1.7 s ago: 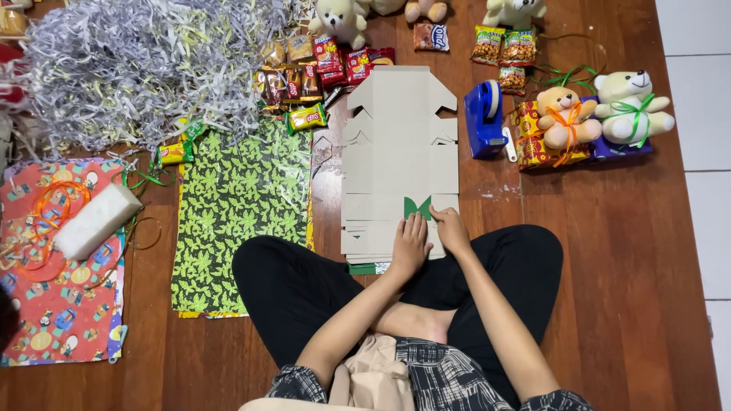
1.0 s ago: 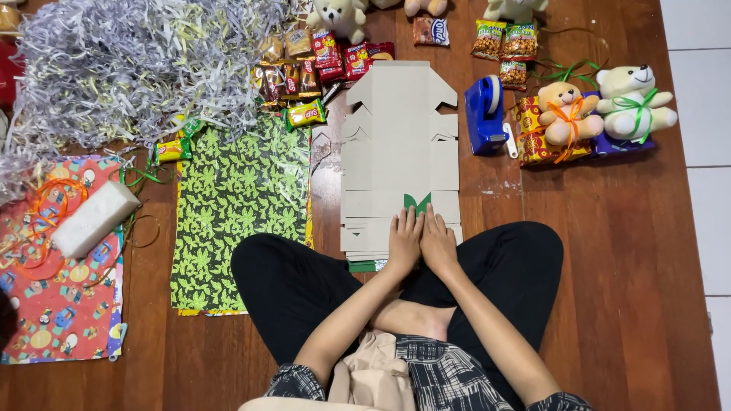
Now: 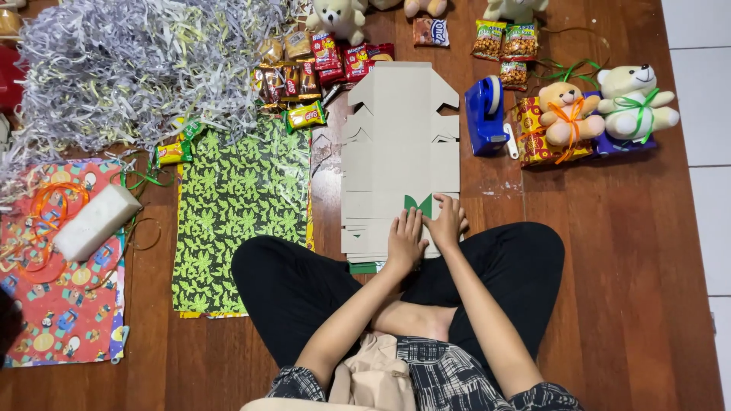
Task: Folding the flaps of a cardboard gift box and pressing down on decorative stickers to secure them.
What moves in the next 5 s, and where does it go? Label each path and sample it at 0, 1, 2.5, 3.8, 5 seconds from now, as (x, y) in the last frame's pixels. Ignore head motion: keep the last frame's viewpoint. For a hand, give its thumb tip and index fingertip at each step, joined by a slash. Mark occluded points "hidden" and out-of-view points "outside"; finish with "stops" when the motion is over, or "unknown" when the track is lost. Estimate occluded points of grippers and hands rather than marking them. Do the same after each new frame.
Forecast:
left hand: (429, 241)/(419, 211) (431, 243)/(419, 212) (432, 241)/(421, 210) (445, 235)/(441, 206) (360, 218)/(355, 200)
right hand: (419, 218)/(435, 196) (420, 202)/(434, 200) (434, 190)/(441, 192) (469, 189)/(462, 190) (423, 211)/(428, 186)

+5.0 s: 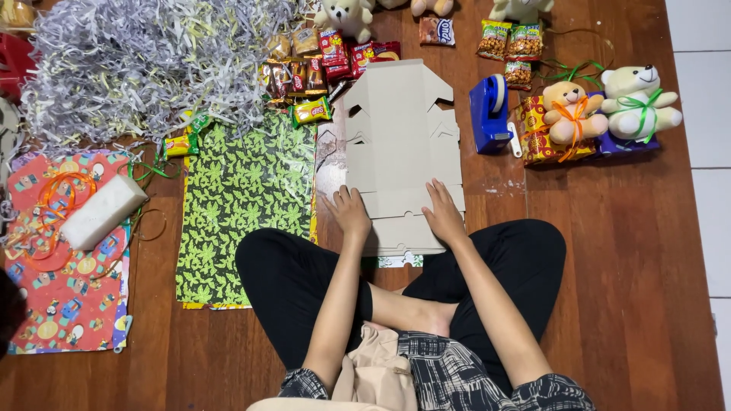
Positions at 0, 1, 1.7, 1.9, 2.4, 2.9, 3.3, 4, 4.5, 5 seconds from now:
left hand: (360, 216)/(355, 197) (384, 207)/(375, 190) (412, 228)/(389, 202) (413, 230)/(389, 203) (406, 234)/(387, 212) (394, 236)/(377, 216) (384, 230)/(378, 218) (379, 233)/(376, 216) (382, 231)/(376, 215) (369, 194)/(374, 181)
right hand: (424, 208)/(428, 183) (421, 212)/(429, 185) (421, 213)/(428, 185) (415, 214)/(401, 193) (416, 223)/(392, 203) (409, 222)/(384, 210) (402, 216)/(380, 211) (403, 204)/(378, 192) (403, 208)/(381, 184) (402, 210)/(376, 190)

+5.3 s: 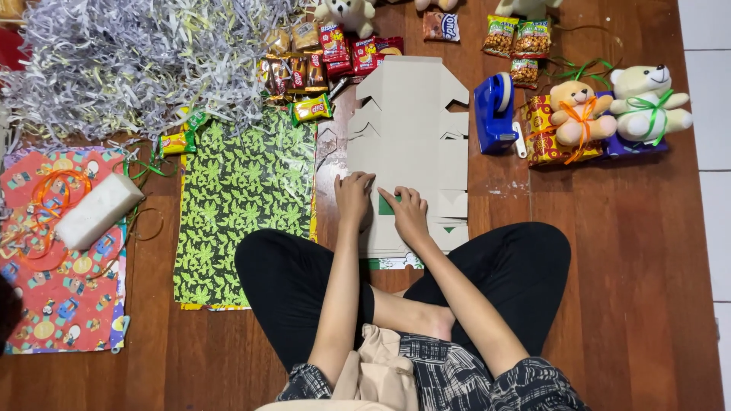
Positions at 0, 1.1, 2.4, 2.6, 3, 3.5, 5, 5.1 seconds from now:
right hand: (403, 211)/(380, 190) (390, 216)/(378, 198) (376, 218)/(375, 210) (378, 218)/(378, 211) (386, 225)/(379, 211) (395, 225)/(381, 206) (387, 224)/(382, 198) (387, 224)/(383, 198)

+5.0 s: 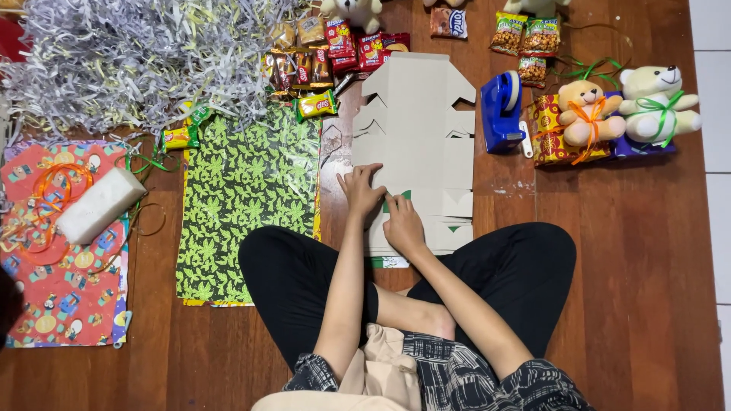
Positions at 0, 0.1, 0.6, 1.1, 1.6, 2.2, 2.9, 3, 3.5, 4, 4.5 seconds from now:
flat die-cut cardboard box sheet, grey with green underside: (416, 135) (416, 134) (417, 134) (415, 133) (414, 135) (411, 141) (409, 149) stops
left hand: (385, 190)/(381, 166) (386, 191)/(381, 166) (385, 188)/(382, 166) (385, 186)/(382, 169) (420, 213)/(407, 190) (367, 198)/(366, 184) (414, 213)/(413, 189) (421, 222)/(419, 195) (427, 229)/(423, 196) (430, 235)/(422, 199) (415, 220)/(430, 194)
right hand: (392, 221)/(387, 195) (392, 221)/(388, 195) (393, 221)/(388, 193) (397, 227)/(384, 208) (445, 208)/(454, 186) (456, 204)/(465, 193) (457, 203)/(470, 187) (457, 202)/(468, 187) (452, 201)/(476, 184) (451, 198)/(465, 193) (478, 188)/(458, 195)

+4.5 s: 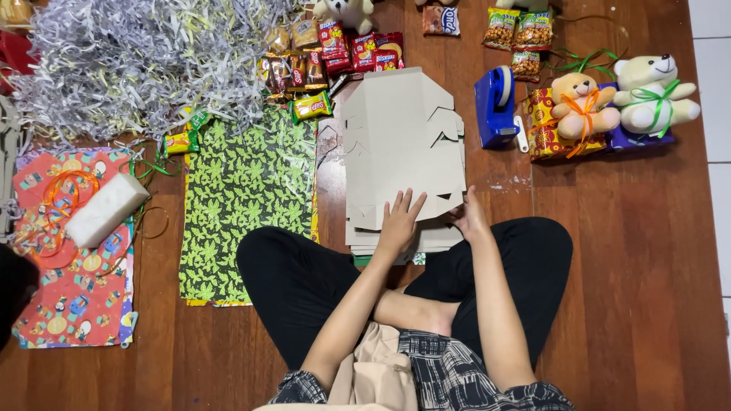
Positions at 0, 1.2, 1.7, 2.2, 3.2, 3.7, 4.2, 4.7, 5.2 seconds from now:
left hand: (412, 221)/(426, 194) (412, 211)/(419, 194) (408, 201)/(402, 188) (412, 209)/(403, 187) (409, 208)/(419, 186) (408, 213)/(418, 188) (413, 209)/(418, 190) stops
right hand: (475, 186)/(457, 193) (434, 189)/(431, 180) (423, 200)/(420, 188) (421, 200)/(419, 190) (433, 199)/(436, 199) (429, 202)/(433, 202) (423, 213)/(428, 211) (423, 192)/(425, 191) (424, 166)/(427, 165)

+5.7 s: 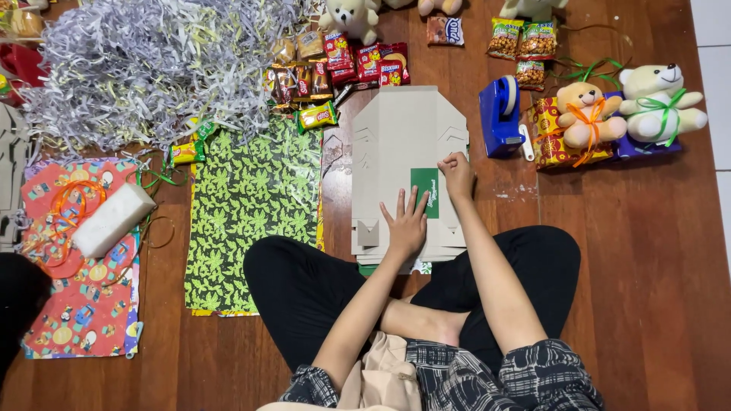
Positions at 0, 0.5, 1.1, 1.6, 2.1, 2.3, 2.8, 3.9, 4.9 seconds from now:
right hand: (440, 164)/(444, 163) (433, 165)/(441, 170) (434, 194)/(443, 196) (440, 217)/(443, 215) (443, 231)/(436, 214) (441, 231)/(436, 211) (444, 229)/(433, 204) (420, 209)/(437, 189) (424, 186)/(439, 168)

